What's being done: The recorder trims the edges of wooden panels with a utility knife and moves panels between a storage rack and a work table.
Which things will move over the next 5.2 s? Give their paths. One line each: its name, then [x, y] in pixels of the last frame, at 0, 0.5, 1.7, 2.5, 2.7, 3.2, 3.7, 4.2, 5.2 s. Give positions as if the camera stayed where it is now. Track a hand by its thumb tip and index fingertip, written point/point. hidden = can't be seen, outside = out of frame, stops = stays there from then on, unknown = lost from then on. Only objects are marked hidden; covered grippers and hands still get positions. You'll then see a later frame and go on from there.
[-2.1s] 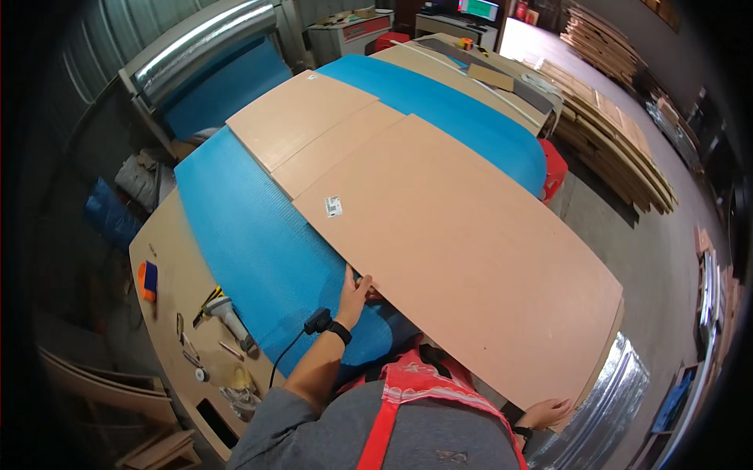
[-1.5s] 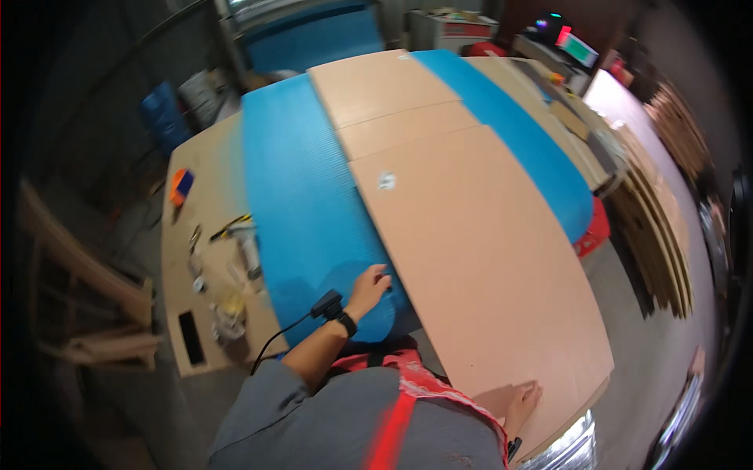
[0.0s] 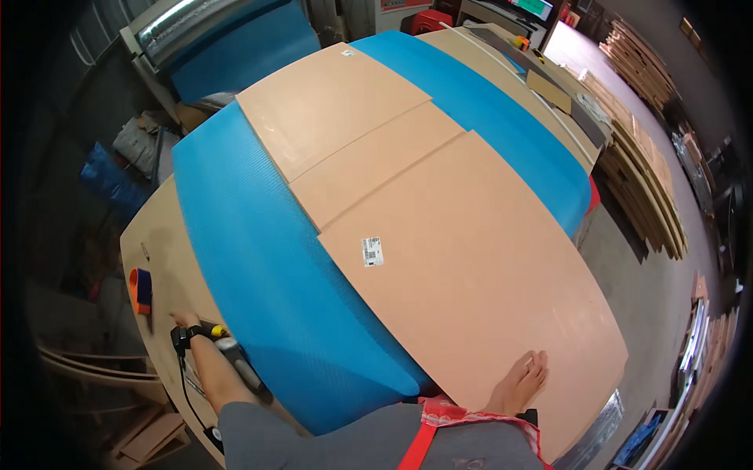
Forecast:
yellow and black utility knife: [212, 331] [351, 137] [337, 184] [216, 258] stops
left hand: [181, 306]/[173, 306] [365, 139]/[369, 135] [341, 202]/[348, 204] [364, 157]/[369, 147] [447, 156]/[445, 145] [456, 152]/[448, 152] [456, 155]/[443, 145] [468, 285]/[471, 258] [433, 420]/[437, 401]
right hand: [526, 368]/[536, 353] [528, 373]/[536, 360] [527, 371]/[535, 359] [532, 370]/[539, 361] [525, 369]/[532, 359] [528, 369]/[535, 359] [527, 371]/[534, 360] [528, 368]/[538, 354] [501, 373]/[510, 356]

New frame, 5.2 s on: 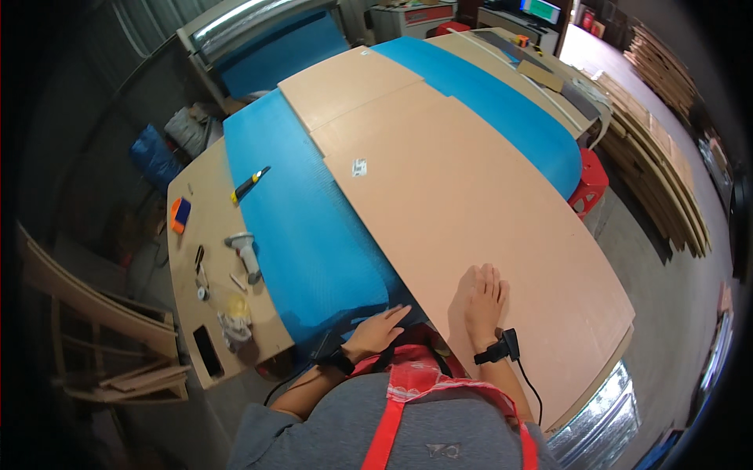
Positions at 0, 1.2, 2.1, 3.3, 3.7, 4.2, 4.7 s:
yellow and black utility knife: [248, 186] [243, 198] [413, 97] [423, 101] [383, 114] [351, 141] [401, 252]
left hand: [401, 330]/[407, 308] [245, 206]/[239, 194] [422, 100]/[428, 99] [433, 105]/[437, 105] [388, 116]/[391, 117] [356, 128]/[360, 123] [410, 222]/[404, 193]
right hand: [475, 292]/[480, 269] [468, 271]/[467, 259] [471, 229]/[465, 226] [472, 228]/[467, 225] [470, 226]/[465, 223] [466, 221]/[463, 217] [425, 208]/[419, 209]

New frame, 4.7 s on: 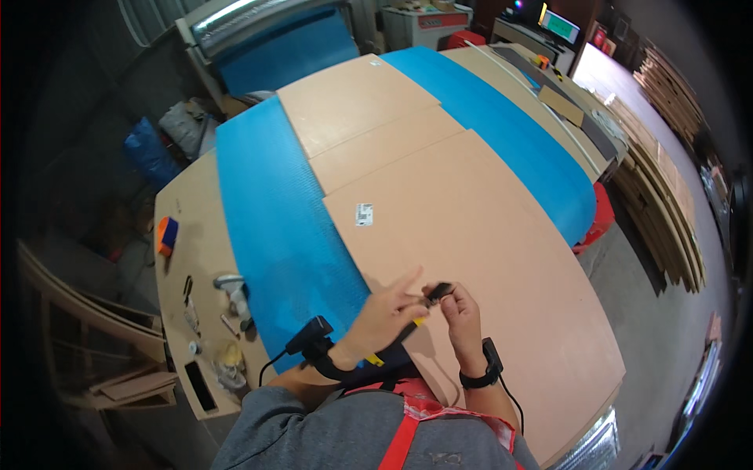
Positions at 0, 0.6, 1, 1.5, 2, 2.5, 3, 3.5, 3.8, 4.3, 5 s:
yellow and black utility knife: [407, 329] [352, 422] [287, 420] [240, 332] [250, 331] [250, 331] hidden hidden hidden hidden hidden
left hand: [423, 310]/[418, 272] [343, 437]/[336, 426] [248, 461]/[237, 451] outside [171, 464]/[172, 461] [134, 429]/[135, 428] [124, 393]/[122, 398] [124, 392]/[124, 396] [123, 388]/[123, 393] stops
right hand: [441, 295]/[432, 291] [374, 436]/[378, 434] [290, 466]/[289, 460] [229, 375]/[226, 360] [187, 450]/[185, 450] [141, 410]/[141, 409] [119, 390]/[120, 390] [119, 391]/[122, 393] [124, 383]/[128, 388] stops

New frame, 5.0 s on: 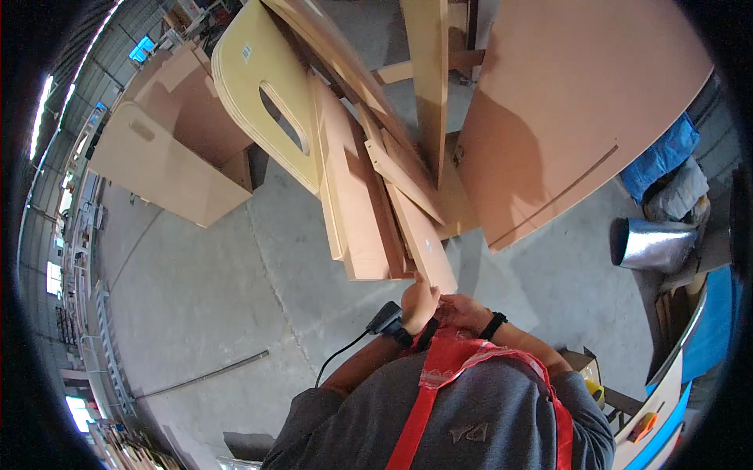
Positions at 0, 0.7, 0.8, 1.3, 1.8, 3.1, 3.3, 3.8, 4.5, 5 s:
plain squarish wooden panel: hidden [379, 202] [379, 202] [376, 195] [399, 188] [429, 320] [429, 330] [460, 355] [486, 399] [545, 409]
rectangular wooden panel with white label: [421, 237] [441, 214] [437, 213] [430, 233] [451, 218] [414, 236] [416, 235] [411, 248] [421, 259] [421, 259]
left hand: [438, 286]/[421, 279] [465, 278]/[444, 270] [459, 275]/[442, 271] [415, 259]/[407, 247] [436, 241]/[431, 244] [410, 324]/[403, 327] [406, 326]/[398, 328] [420, 369]/[413, 371] [463, 426]/[454, 425] [446, 415]/[449, 417]
right hand: [438, 293]/[428, 294] [454, 301]/[445, 296] [453, 294]/[443, 295] [452, 294]/[446, 301] [468, 290]/[458, 296] [431, 287]/[422, 290] [433, 285]/[425, 286] [414, 308]/[404, 305] [499, 420]/[493, 416] [568, 408]/[565, 407]

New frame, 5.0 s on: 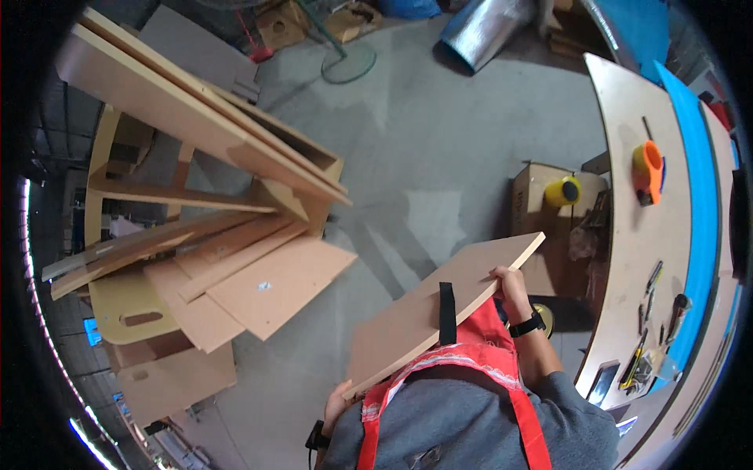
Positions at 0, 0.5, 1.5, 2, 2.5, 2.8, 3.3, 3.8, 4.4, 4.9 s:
plain squarish wooden panel: [438, 308] [469, 122] outside [657, 13] [692, 61] [703, 95] [703, 123] [706, 129] stops
left hand: [348, 381]/[363, 378] [363, 247]/[383, 247] outside outside [652, 11]/[658, 25] [672, 40]/[673, 51] [674, 64]/[671, 72] [677, 67]/[672, 75] [687, 79]/[686, 83] [706, 109]/[711, 113]
right hand: [495, 270]/[492, 271] [528, 105]/[525, 114] [643, 22]/[651, 33] [674, 42]/[683, 60] [695, 89]/[697, 95] [701, 123]/[701, 127] [695, 139]/[689, 138] [692, 116]/[687, 119] [686, 125]/[682, 126] [685, 132]/[680, 132]

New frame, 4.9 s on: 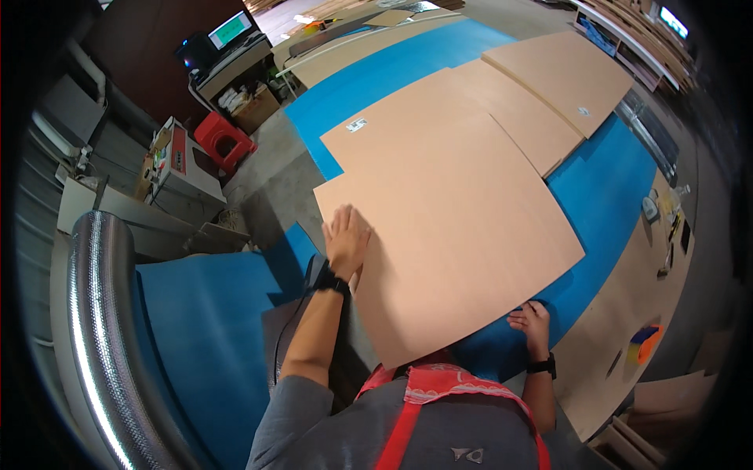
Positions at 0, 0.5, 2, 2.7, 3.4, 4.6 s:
left hand: [364, 231]/[350, 211] [403, 151]/[403, 145] [394, 143]/[392, 146] [344, 314]/[337, 279] [343, 324]/[345, 305] [364, 366]/[359, 342]
right hand: [526, 301]/[520, 304] [530, 305]/[524, 305] [526, 306]/[519, 306] [533, 282]/[520, 282] [581, 240]/[574, 240] [540, 278]/[520, 274]

